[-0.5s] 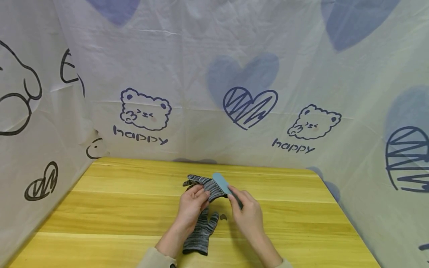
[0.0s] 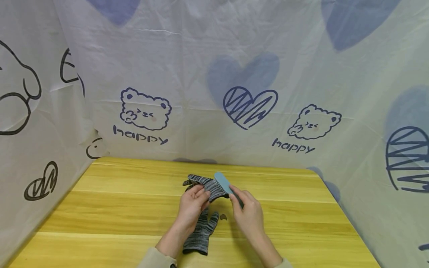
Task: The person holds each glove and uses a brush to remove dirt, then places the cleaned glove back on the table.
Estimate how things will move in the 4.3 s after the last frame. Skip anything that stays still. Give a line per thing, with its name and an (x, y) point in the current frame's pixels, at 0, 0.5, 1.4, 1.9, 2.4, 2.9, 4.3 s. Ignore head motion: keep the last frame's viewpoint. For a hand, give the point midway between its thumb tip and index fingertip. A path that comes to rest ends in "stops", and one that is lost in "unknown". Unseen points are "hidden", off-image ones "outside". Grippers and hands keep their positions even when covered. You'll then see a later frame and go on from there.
gray striped knit glove: (209, 186) (210, 186) (208, 185) (195, 183) (176, 192) (158, 214) (148, 228)
light blue brush: (229, 188) (230, 188) (232, 187) (247, 186) (266, 197) (271, 209) (273, 221)
left hand: (204, 185) (204, 185) (203, 184) (189, 182) (173, 188) (154, 209) (151, 226)
right hand: (228, 187) (229, 187) (232, 186) (245, 184) (263, 194) (268, 206) (264, 212)

